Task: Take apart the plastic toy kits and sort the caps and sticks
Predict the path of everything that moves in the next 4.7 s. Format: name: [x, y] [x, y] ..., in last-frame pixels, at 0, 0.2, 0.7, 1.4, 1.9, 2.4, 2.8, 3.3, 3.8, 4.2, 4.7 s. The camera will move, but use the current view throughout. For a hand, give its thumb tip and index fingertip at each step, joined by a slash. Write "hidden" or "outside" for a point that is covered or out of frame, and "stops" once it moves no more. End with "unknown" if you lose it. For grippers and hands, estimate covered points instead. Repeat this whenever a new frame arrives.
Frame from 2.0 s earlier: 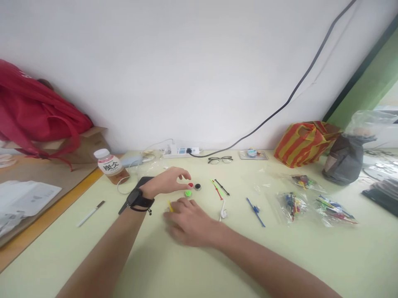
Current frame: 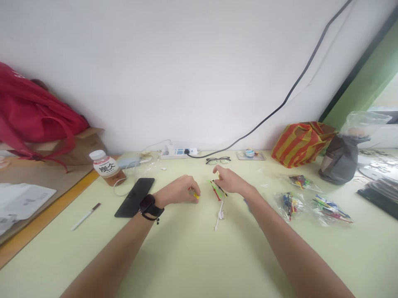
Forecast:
white plastic cap: [221, 215] [221, 215] [218, 215] [203, 175] [200, 176] [201, 172] [200, 179] [191, 201] [185, 200] [184, 199] [186, 200]
white plastic stick: [219, 217] [219, 217] [214, 220] [204, 174] [201, 176] [202, 168] [202, 173] [204, 186] [205, 196] stops
blue plastic cap: [253, 210] [253, 210] [253, 210] [253, 210] [253, 210] [253, 210] [253, 210] [253, 210] [253, 210] [251, 208] [238, 196]
blue plastic stick: [254, 214] [254, 214] [254, 214] [254, 214] [254, 214] [254, 214] [254, 214] [254, 214] [254, 214] [255, 213] [242, 200]
left hand: [199, 202]/[199, 199] [195, 199]/[198, 191] [191, 197]/[193, 185] [200, 184]/[200, 172] [203, 180]/[206, 174] [202, 177]/[206, 175] [201, 182]/[203, 181] [192, 208]/[195, 204] [185, 205]/[190, 199] [194, 192]/[192, 190] [187, 202]/[185, 199]
right hand: [216, 182]/[214, 175] [215, 183]/[216, 175] [220, 224]/[222, 214] [203, 188]/[205, 173] [202, 178]/[202, 174] [204, 176]/[202, 174] [203, 180]/[203, 178] [208, 185]/[205, 179] [244, 202]/[248, 195] [248, 205]/[242, 202] [234, 193]/[230, 189]

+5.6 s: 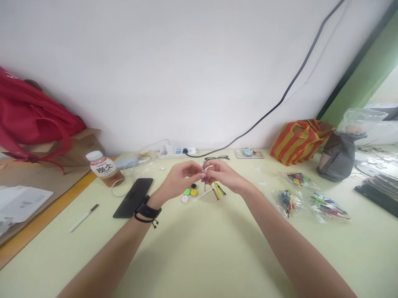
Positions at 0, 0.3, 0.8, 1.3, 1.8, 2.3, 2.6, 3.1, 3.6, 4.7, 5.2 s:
yellow plastic stick: [218, 190] [218, 190] hidden hidden hidden [216, 192] [208, 196] [200, 197] [200, 196] stops
blue plastic cap: [205, 170] [204, 172] [194, 208] [192, 212] [193, 206] [192, 198] stops
blue plastic stick: [205, 176] [211, 176] [199, 191] [199, 191] [199, 191] [199, 191] [199, 191] [197, 192] stops
red plastic stick: [215, 193] [215, 193] hidden hidden hidden [215, 193] [207, 197] [197, 200] stops
green plastic stick: [216, 190] [216, 190] hidden hidden hidden [214, 191] [209, 194] [200, 198] [199, 199] [197, 197] [198, 196]
black plastic stick: [221, 189] [221, 189] hidden hidden hidden hidden [211, 199] [202, 200] [202, 198] [199, 196] [201, 193]
left hand: [205, 176]/[204, 175] [205, 179]/[204, 183] [195, 208]/[199, 208] [190, 209]/[194, 209] [193, 212]/[192, 204] [195, 202]/[193, 197] [194, 201]/[196, 186] [191, 203]/[197, 185] [197, 212]/[203, 180] [191, 205]/[198, 187] [198, 203]/[203, 178]
right hand: [203, 176]/[204, 173] [205, 178]/[205, 175] [203, 189]/[201, 183] [212, 197]/[206, 199] [210, 192]/[204, 195] [214, 187]/[212, 185] [208, 192]/[204, 189] [201, 194]/[196, 189] [205, 198]/[200, 186] [199, 210]/[193, 192] [241, 178]/[240, 173]

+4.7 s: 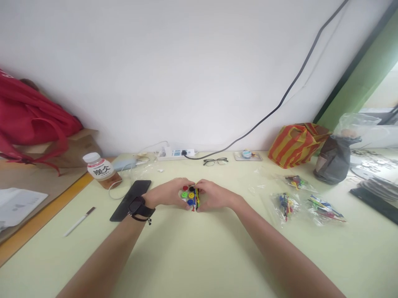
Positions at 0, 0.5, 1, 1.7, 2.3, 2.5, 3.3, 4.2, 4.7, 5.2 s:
clear plastic bag: [285, 205] [285, 205] [287, 205] [234, 198] [229, 176] [228, 173] [269, 171] stops
blue plastic cap: hidden hidden hidden hidden [222, 180] [220, 190] hidden hidden [214, 165] [213, 177]
blue plastic stick: hidden hidden hidden [230, 193] [225, 182] [224, 193] [222, 200] [218, 180] [217, 169] [221, 176]
green plastic cap: hidden hidden hidden hidden [228, 179] [225, 188] [233, 204] stops
left hand: [190, 208]/[197, 189] [198, 206]/[203, 180] [240, 236]/[244, 217] [231, 219]/[229, 195] [229, 210]/[211, 182] [229, 209]/[212, 181] [219, 201]/[225, 192] [216, 161]/[211, 166] [220, 165]/[215, 168] [218, 190]/[216, 186]
right hand: [198, 213]/[192, 194] [241, 180]/[239, 176] [282, 193]/[282, 191] [235, 190]/[233, 182] [232, 166]/[224, 159] [232, 168]/[224, 161] [236, 174]/[231, 173] [211, 176]/[209, 172] [216, 171]/[215, 170] [219, 182]/[216, 180]

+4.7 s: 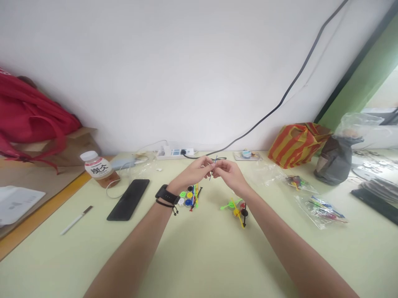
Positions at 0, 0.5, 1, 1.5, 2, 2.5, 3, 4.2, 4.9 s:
blue plastic cap: [213, 165] [212, 177] [208, 191] [208, 192] [208, 192] [204, 187] stops
blue plastic stick: [213, 168] [219, 176] [221, 192] stops
white plastic cap: hidden hidden hidden [241, 182] [239, 175] [216, 185] [216, 167] [212, 186] [212, 188]
white plastic stick: hidden hidden [250, 201] [243, 187] [239, 175] [215, 187] [217, 167] [222, 188] [222, 190]
left hand: [218, 164]/[214, 168] [217, 190]/[214, 186] [210, 197]/[209, 189] [200, 190]/[204, 185] [202, 199]/[205, 186] [208, 193]/[208, 188] [220, 171]/[214, 159] [214, 190]/[215, 189] [214, 182]/[213, 181]
right hand: [214, 171]/[213, 170] [218, 182]/[214, 180] [241, 198]/[242, 192] [245, 186]/[241, 184] [237, 178]/[237, 179] [218, 190]/[216, 190] [216, 167]/[214, 168] [221, 191]/[220, 188] [238, 208]/[233, 206]

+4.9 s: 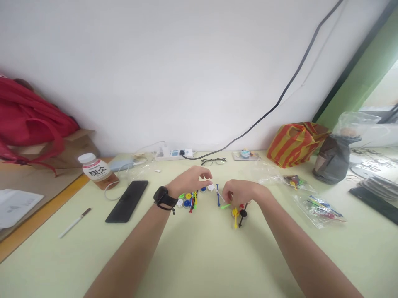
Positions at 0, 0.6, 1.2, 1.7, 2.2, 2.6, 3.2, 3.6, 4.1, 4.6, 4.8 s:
green plastic cap: [229, 203] [217, 168] hidden hidden [202, 196] stops
green plastic stick: [226, 205] [219, 166] [221, 180] [220, 188] [218, 197] stops
yellow plastic cap: [235, 213] [235, 213] [235, 213] [235, 213] [235, 209] [233, 198] [219, 168] [216, 199] [209, 198] stops
yellow plastic stick: [236, 219] [236, 219] [236, 219] [236, 219] [236, 211] [230, 201] [220, 168] [227, 187] [224, 192] [221, 199] [221, 199]
red plastic cap: [244, 208] [244, 208] [244, 208] [244, 208] [244, 208] [244, 208] [244, 208] [244, 208] [244, 208] [244, 209] [246, 197]
red plastic stick: [247, 211] [247, 211] [247, 211] [247, 211] [247, 211] [247, 211] [247, 211] [247, 211] [247, 211] [245, 212] [246, 200]
left hand: [213, 183]/[211, 181] [219, 176]/[218, 172] [213, 204]/[212, 199] [204, 199]/[207, 190] [211, 193]/[210, 188] [213, 187]/[212, 185] [221, 177]/[223, 177] [217, 204]/[219, 202] [213, 197]/[213, 189] [216, 189]/[216, 185] [216, 183]/[215, 181]
right hand: [236, 209]/[232, 207] [217, 173]/[221, 174] [223, 183]/[219, 180] [214, 190]/[210, 191] [240, 211]/[233, 210] [235, 204]/[231, 202] [223, 175]/[220, 173] [225, 186]/[225, 183] [216, 193]/[216, 188] [248, 210]/[244, 206] [243, 199]/[241, 198]

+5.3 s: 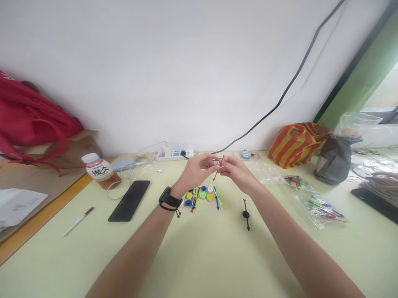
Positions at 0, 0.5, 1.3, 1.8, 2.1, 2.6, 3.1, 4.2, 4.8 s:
red plastic cap: [220, 164] [218, 171] [206, 207] [203, 202] [203, 202] [203, 202] [203, 202] hidden [203, 205]
red plastic stick: [219, 168] [220, 170] [226, 194] [226, 194] [226, 194] [226, 194] [226, 194] [225, 200] [220, 201]
black plastic cap: [246, 214] [246, 214] [246, 214] [234, 204] [222, 164] [220, 163] [219, 177] [213, 206] [210, 205]
black plastic stick: [246, 215] [246, 215] [246, 215] [235, 207] [223, 165] [222, 167] [227, 172] [223, 194] [219, 196]
left hand: [221, 168]/[221, 161] [221, 176]/[221, 176] [203, 212]/[206, 209] [211, 193]/[209, 186] [224, 168]/[221, 165] [225, 167]/[217, 154] [225, 188]/[224, 182] [211, 210]/[210, 204] [216, 208]/[210, 195]
right hand: [219, 161]/[221, 165] [217, 176]/[219, 174] [245, 208]/[239, 207] [239, 207]/[236, 202] [225, 160]/[228, 167] [221, 165]/[221, 163] [225, 179]/[221, 177] [218, 196]/[217, 190] [220, 198]/[216, 194]

